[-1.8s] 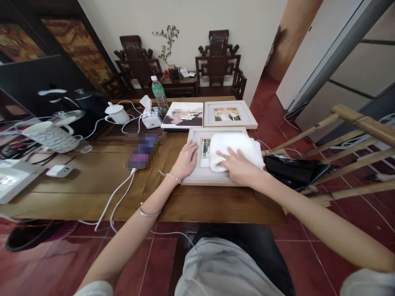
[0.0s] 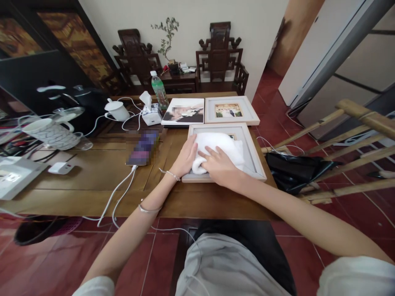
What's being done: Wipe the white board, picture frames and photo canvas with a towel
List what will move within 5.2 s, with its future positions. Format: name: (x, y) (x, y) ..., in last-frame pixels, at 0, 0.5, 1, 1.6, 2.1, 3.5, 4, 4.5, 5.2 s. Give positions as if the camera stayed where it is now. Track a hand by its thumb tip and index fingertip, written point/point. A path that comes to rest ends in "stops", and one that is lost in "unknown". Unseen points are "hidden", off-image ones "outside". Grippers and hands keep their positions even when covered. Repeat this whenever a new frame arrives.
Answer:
folded white towel: (218, 150) (219, 163) (248, 165) (239, 166) (267, 142) (241, 131) (246, 166) (238, 127) (240, 126)
left hand: (196, 142)/(198, 135) (193, 139)/(198, 135) (196, 147)/(200, 141) (198, 147)/(201, 142) (198, 149)/(202, 144) stops
right hand: (210, 166)/(204, 166) (203, 181)/(201, 183) (229, 182)/(226, 188) (224, 182)/(219, 185) (263, 158)/(250, 156) (235, 145)/(225, 137) (245, 183)/(228, 181) (238, 141)/(222, 136) (245, 143)/(224, 141)

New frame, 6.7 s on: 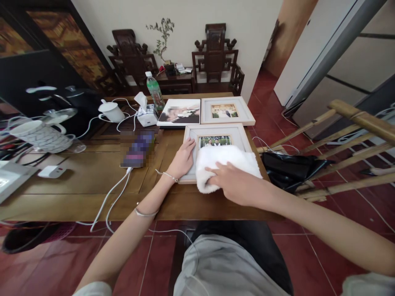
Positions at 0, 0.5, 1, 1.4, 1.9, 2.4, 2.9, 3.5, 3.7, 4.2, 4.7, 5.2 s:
folded white towel: (227, 165) (212, 133) (233, 123) (263, 143) (255, 128) (275, 160) (222, 161) (270, 148) (238, 126) (251, 166) (240, 125) (244, 164)
left hand: (192, 151)/(199, 143) (195, 147)/(192, 133) (190, 154)/(197, 141) (189, 155)/(197, 142) (189, 156)/(197, 142) stops
right hand: (225, 182)/(210, 185) (202, 147)/(197, 148) (226, 135)/(218, 136) (254, 157)/(245, 159) (250, 138)/(243, 142) (268, 177)/(254, 179) (212, 178)/(207, 181) (263, 160)/(249, 159) (237, 139)/(227, 139) (248, 182)/(237, 185) (235, 140)/(224, 134) (237, 180)/(224, 181)

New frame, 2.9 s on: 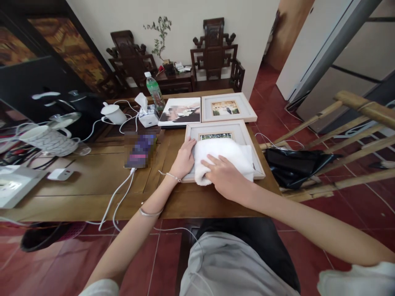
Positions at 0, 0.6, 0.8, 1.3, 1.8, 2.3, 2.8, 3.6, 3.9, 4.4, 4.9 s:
folded white towel: (223, 159) (272, 143) (239, 123) (253, 162) (241, 122) (246, 160) (233, 122) (222, 141) (215, 126) (218, 159) (239, 160)
left hand: (189, 154)/(198, 141) (190, 154)/(198, 143) (190, 154)/(198, 144) (190, 153)/(199, 143) (190, 154)/(199, 144) (190, 154)/(199, 143) (192, 151)/(199, 143) (193, 150)/(199, 143) (194, 144)/(194, 133) (191, 141)/(197, 138) (196, 144)/(198, 140)
right hand: (214, 175)/(209, 179) (265, 157)/(251, 155) (238, 136)/(228, 136) (251, 178)/(239, 183) (236, 137)/(224, 132) (239, 178)/(226, 178) (230, 138)/(216, 132) (216, 157)/(204, 154) (206, 141)/(197, 141) (207, 178)/(201, 180) (223, 178)/(218, 180)

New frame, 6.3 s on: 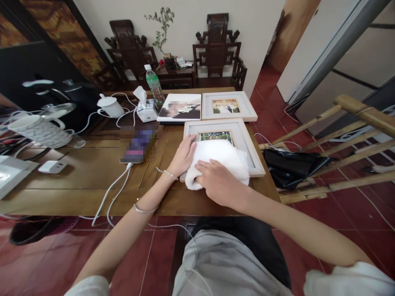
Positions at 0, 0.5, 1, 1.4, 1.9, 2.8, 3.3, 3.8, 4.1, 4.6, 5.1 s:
folded white towel: (218, 162) (273, 153) (253, 122) (238, 117) (217, 119) (255, 148) (245, 135) (239, 147) (234, 121) (236, 166) (228, 122)
left hand: (195, 143)/(198, 136) (199, 148)/(201, 142) (199, 148)/(201, 141) (198, 147)/(202, 141) (196, 149)/(204, 146) (188, 152)/(202, 142) (188, 152)/(202, 143) (191, 150)/(201, 142) (193, 149)/(201, 142) (190, 152)/(202, 141) (189, 152)/(201, 142)
right hand: (206, 180)/(202, 185) (268, 170)/(254, 171) (249, 135)/(238, 134) (239, 134)/(223, 133) (213, 131)/(208, 134) (255, 160)/(237, 161) (237, 150)/(230, 150) (234, 162)/(220, 159) (229, 135)/(219, 132) (232, 181)/(218, 183) (226, 139)/(212, 136)

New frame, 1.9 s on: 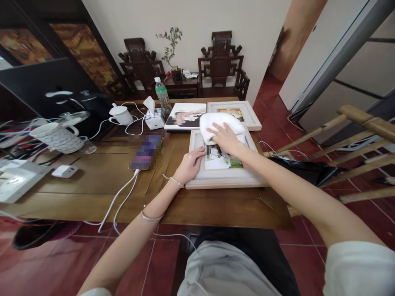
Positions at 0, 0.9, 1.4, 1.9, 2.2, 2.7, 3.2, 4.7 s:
folded white towel: (222, 127) (260, 157) (249, 144) (244, 156) (238, 130) (242, 175) (232, 131) (217, 156)
left hand: (201, 157)/(209, 154) (193, 159)/(207, 150) (193, 160)/(207, 151) (196, 157)/(206, 149) (198, 156)/(206, 150) (195, 160)/(206, 149) (194, 159)/(206, 149) (191, 149)/(199, 134)
right hand: (218, 139)/(213, 142) (260, 169)/(242, 169) (242, 159)/(234, 158) (239, 170)/(225, 167) (234, 143)/(223, 140) (237, 190)/(223, 191) (230, 147)/(217, 144) (208, 175)/(201, 172)

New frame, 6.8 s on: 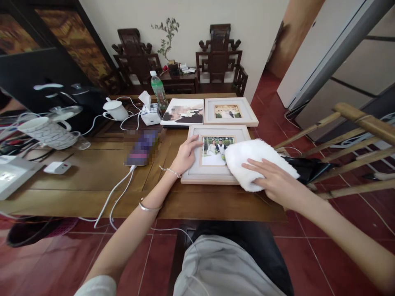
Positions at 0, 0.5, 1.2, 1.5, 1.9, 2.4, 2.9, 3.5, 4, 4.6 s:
folded white towel: (259, 163) (258, 156) (220, 126) (251, 125) (263, 154) (253, 128) (272, 165) (246, 139) (243, 148) (249, 161)
right hand: (269, 182)/(255, 187) (260, 169)/(246, 171) (215, 138)/(211, 139) (244, 135)/(238, 138) (261, 167)/(248, 170) (251, 140)/(243, 141) (272, 182)/(255, 183) (242, 155)/(231, 154) (239, 161)/(227, 157) (243, 177)/(230, 176)

